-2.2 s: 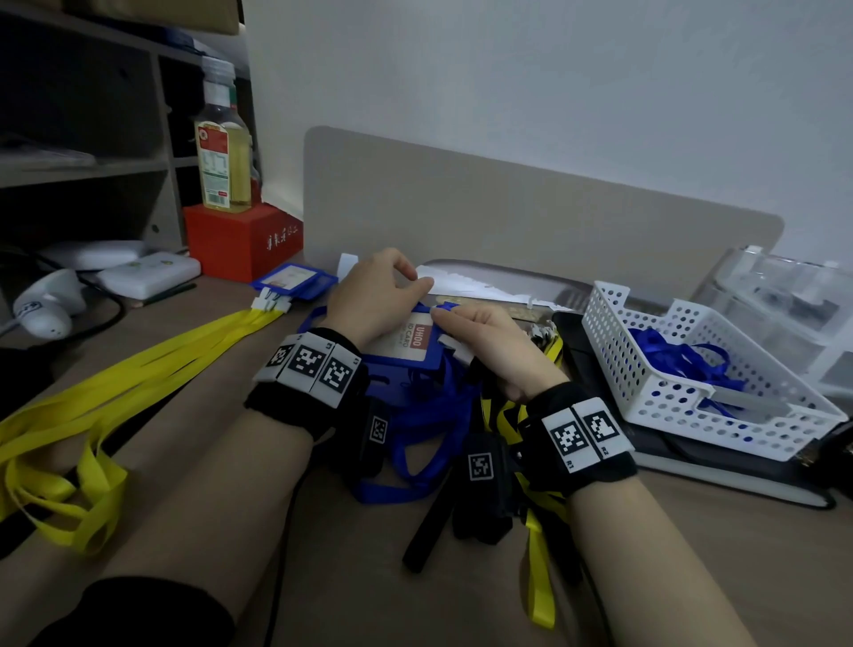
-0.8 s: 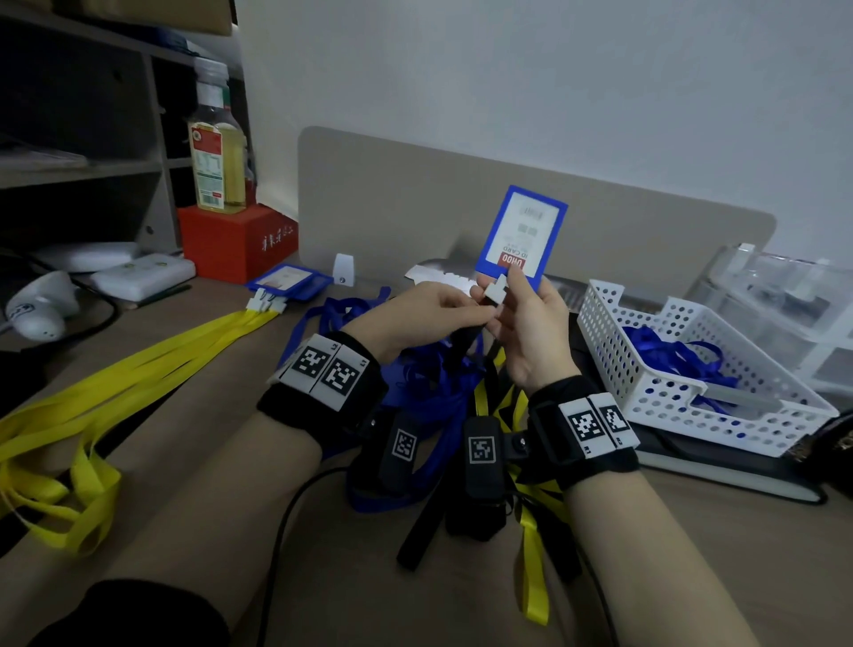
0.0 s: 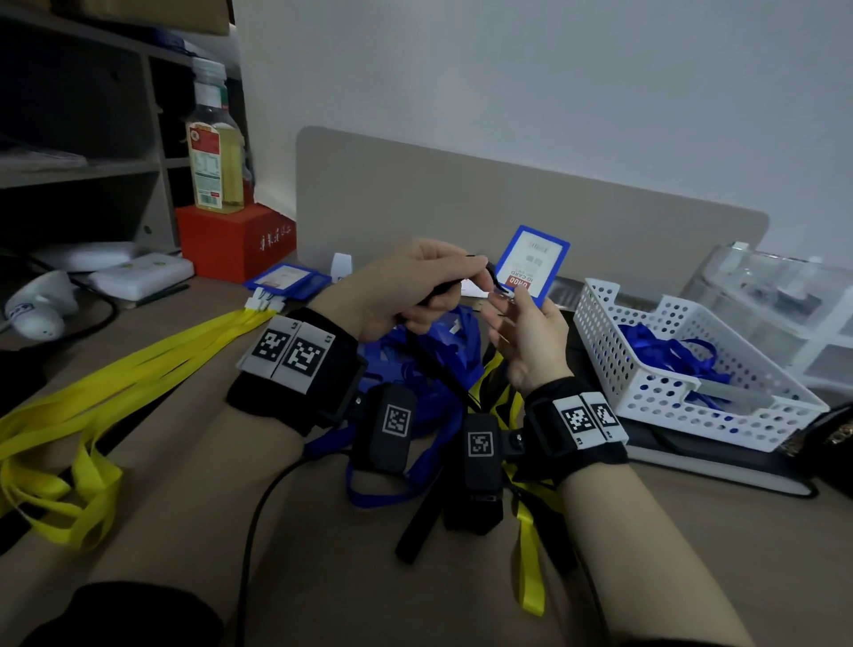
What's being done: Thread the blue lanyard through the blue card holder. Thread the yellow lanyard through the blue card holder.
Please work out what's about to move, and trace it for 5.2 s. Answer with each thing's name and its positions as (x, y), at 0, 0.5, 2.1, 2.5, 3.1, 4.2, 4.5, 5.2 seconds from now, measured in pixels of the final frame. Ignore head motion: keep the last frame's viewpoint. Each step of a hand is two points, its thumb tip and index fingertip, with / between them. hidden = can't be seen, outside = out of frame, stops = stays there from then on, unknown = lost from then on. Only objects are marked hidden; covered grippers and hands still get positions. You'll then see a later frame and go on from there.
blue card holder with printed card: (530, 263) (488, 253) (291, 273) (287, 271) (279, 268) (278, 275) stops
black lanyard: (450, 287) (425, 266) (224, 340) (185, 325) (110, 352) (107, 374) stops
left hand: (480, 259)/(486, 293) (412, 261)/(406, 295) (187, 344)/(175, 362) (167, 360)/(154, 369) (153, 347)/(129, 359) (357, 353)/(333, 365) (392, 401)/(373, 362) (385, 405)/(363, 374)
right hand: (520, 283)/(511, 280) (485, 273)/(479, 274) (279, 292)/(282, 295) unknown

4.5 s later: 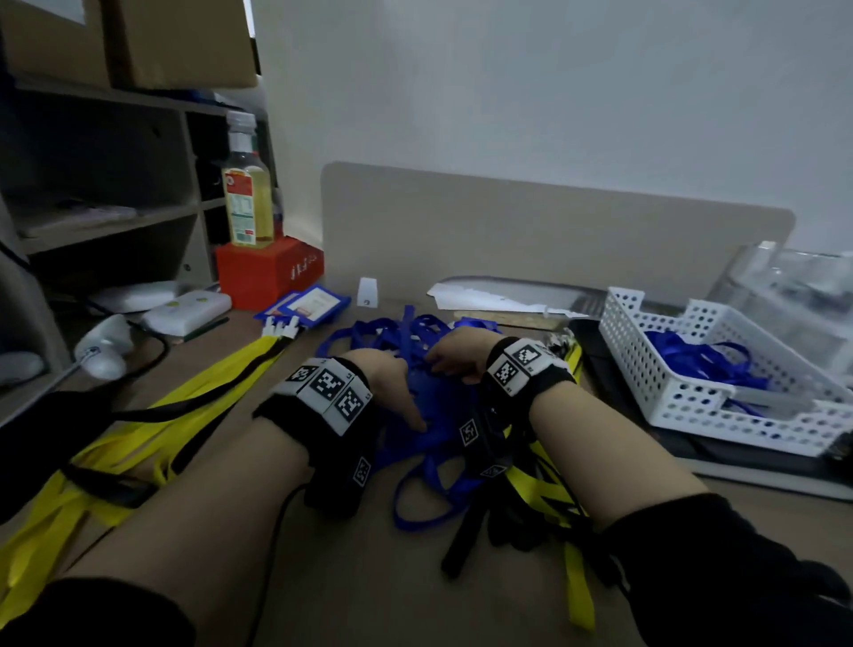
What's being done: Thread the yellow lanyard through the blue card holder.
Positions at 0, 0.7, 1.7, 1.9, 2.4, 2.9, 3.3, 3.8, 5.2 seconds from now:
blue card holder: hidden hidden (458, 326) (465, 315) (425, 273) (436, 280) (424, 268) (444, 300) (415, 240)
blue lanyard: hidden hidden (451, 390) (467, 394) (470, 378) (469, 382) (471, 371) (482, 365) (434, 329)
left hand: (428, 421)/(406, 383) (421, 426)/(397, 395) (443, 313)/(444, 329) (453, 311)/(456, 330) (420, 282)/(425, 292) (431, 291)/(436, 301) (418, 279)/(424, 292) (430, 306)/(437, 317) (397, 247)/(433, 265)
right hand: (428, 357)/(429, 363) (430, 389)/(423, 381) (475, 301)/(467, 321) (502, 297)/(464, 316) (461, 316)/(448, 339) (465, 312)/(448, 334) (481, 289)/(465, 317) (538, 287)/(512, 297) (431, 348)/(425, 362)

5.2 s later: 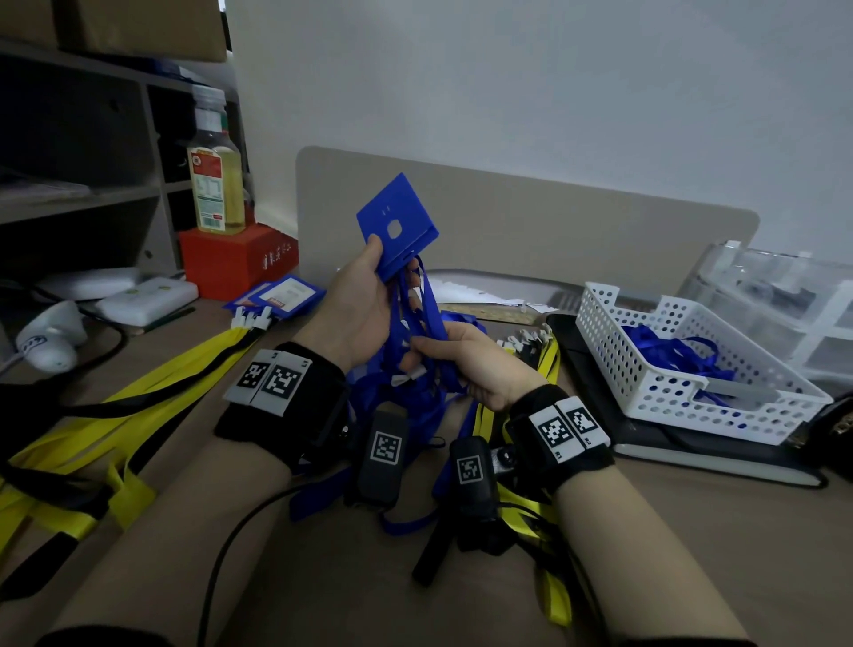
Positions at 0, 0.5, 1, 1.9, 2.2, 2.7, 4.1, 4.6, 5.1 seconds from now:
blue card holder: (397, 225) (456, 261) (505, 255) (476, 254) (475, 266) (474, 250) (436, 277) (440, 282) (437, 300)
blue lanyard: (416, 317) (520, 299) (671, 276) (674, 349) stops
yellow lanyard: hidden hidden hidden hidden (530, 420) (529, 325) (466, 352) (464, 361) (466, 379)
left hand: (378, 233)/(415, 253) (441, 258)/(465, 267) (490, 251)/(501, 261) (476, 259)/(481, 266) (474, 270)/(478, 276) (475, 256)/(478, 263) (442, 283)/(449, 290) (446, 294)/(449, 301) (455, 308)/(446, 322)
right hand: (412, 339)/(406, 353) (521, 290)/(520, 289) (691, 263)/(684, 269) (511, 313)/(510, 318) (512, 345)/(523, 343) (540, 247)/(545, 252) (486, 313)/(483, 309) (489, 314)/(488, 311) (489, 323)/(491, 327)

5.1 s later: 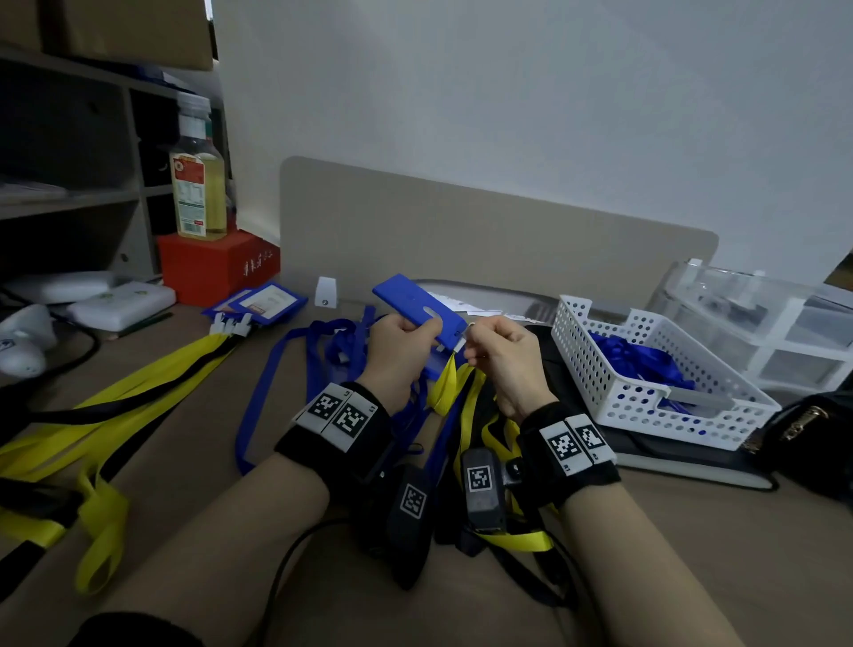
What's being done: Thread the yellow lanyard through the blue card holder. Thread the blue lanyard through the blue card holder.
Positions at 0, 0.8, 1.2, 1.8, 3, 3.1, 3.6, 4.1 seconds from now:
blue card holder: (418, 310) (424, 300) (416, 297) (447, 295) (515, 315) (493, 303) (306, 293) (236, 313)
yellow lanyard: (445, 387) (440, 389) (441, 389) (448, 394) (421, 336) (404, 335) (186, 369) (109, 424)
left hand: (435, 318)/(427, 331) (446, 317)/(444, 321) (439, 303)/(437, 316) (443, 298)/(439, 318) (438, 299)/(453, 318) (419, 295)/(432, 318) (249, 300)/(265, 332) (164, 345)/(187, 377)
right hand: (468, 333)/(470, 336) (462, 334)/(465, 340) (460, 323)/(453, 333) (463, 308)/(455, 326) (496, 327)/(493, 329) (479, 316)/(475, 318) (306, 303)/(307, 309) (240, 323)/(238, 322)

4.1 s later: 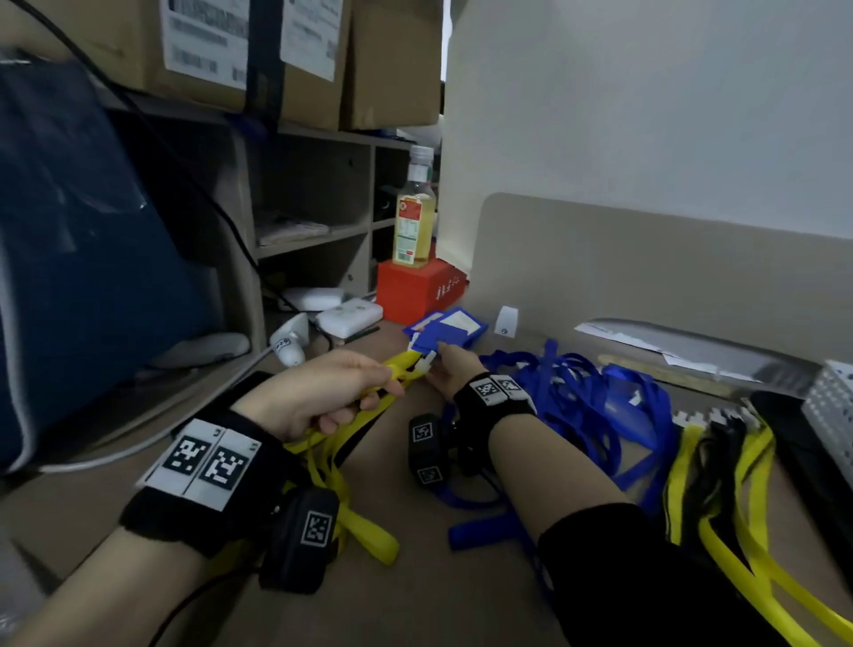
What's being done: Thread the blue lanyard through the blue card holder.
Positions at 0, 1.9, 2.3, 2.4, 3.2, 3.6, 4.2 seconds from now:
blue card holder: (439, 339) (463, 344) (458, 345) (460, 346) (484, 359) stops
yellow lanyard: (349, 424) (348, 437) (372, 413) (371, 415) (364, 428) stops
left hand: (391, 364)/(403, 394) (287, 437)/(274, 442) unknown
right hand: (435, 346)/(435, 345) (439, 366)/(444, 359) (452, 366)/(455, 360) unknown

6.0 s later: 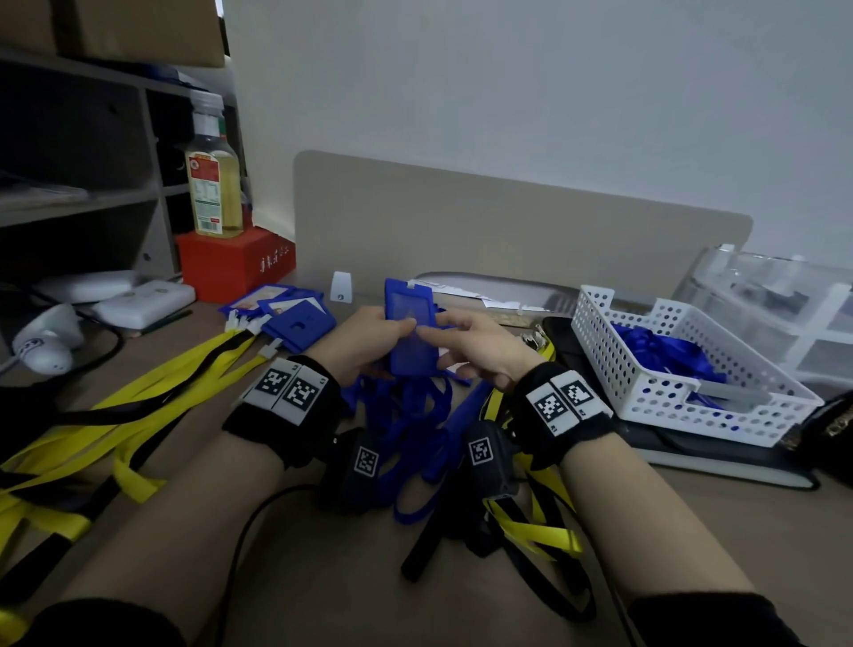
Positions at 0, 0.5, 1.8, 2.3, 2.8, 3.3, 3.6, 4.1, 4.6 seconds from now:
empty blue card holder: (411, 327) (416, 344) (404, 333) (426, 327) (406, 327) (410, 291) (422, 294) (405, 254) (404, 244)
blue lanyard: (420, 398) (431, 409) (457, 360) (439, 383) (434, 384) (451, 344) (441, 345) (422, 355) (418, 360)
left hand: (416, 319)/(421, 324) (427, 334)/(436, 337) (414, 318)/(428, 309) (432, 308)/(444, 294) (421, 316)/(432, 292) (411, 273)/(406, 289) (414, 279)/(436, 305) (395, 245)/(413, 260) (393, 238)/(417, 248)
right hand: (417, 328)/(418, 327) (457, 318)/(438, 321) (466, 306)/(463, 326) (451, 321)/(437, 313) (448, 327)/(455, 328) (488, 284)/(482, 300) (520, 267)/(502, 282) (481, 296)/(474, 315) (446, 297)/(439, 329)

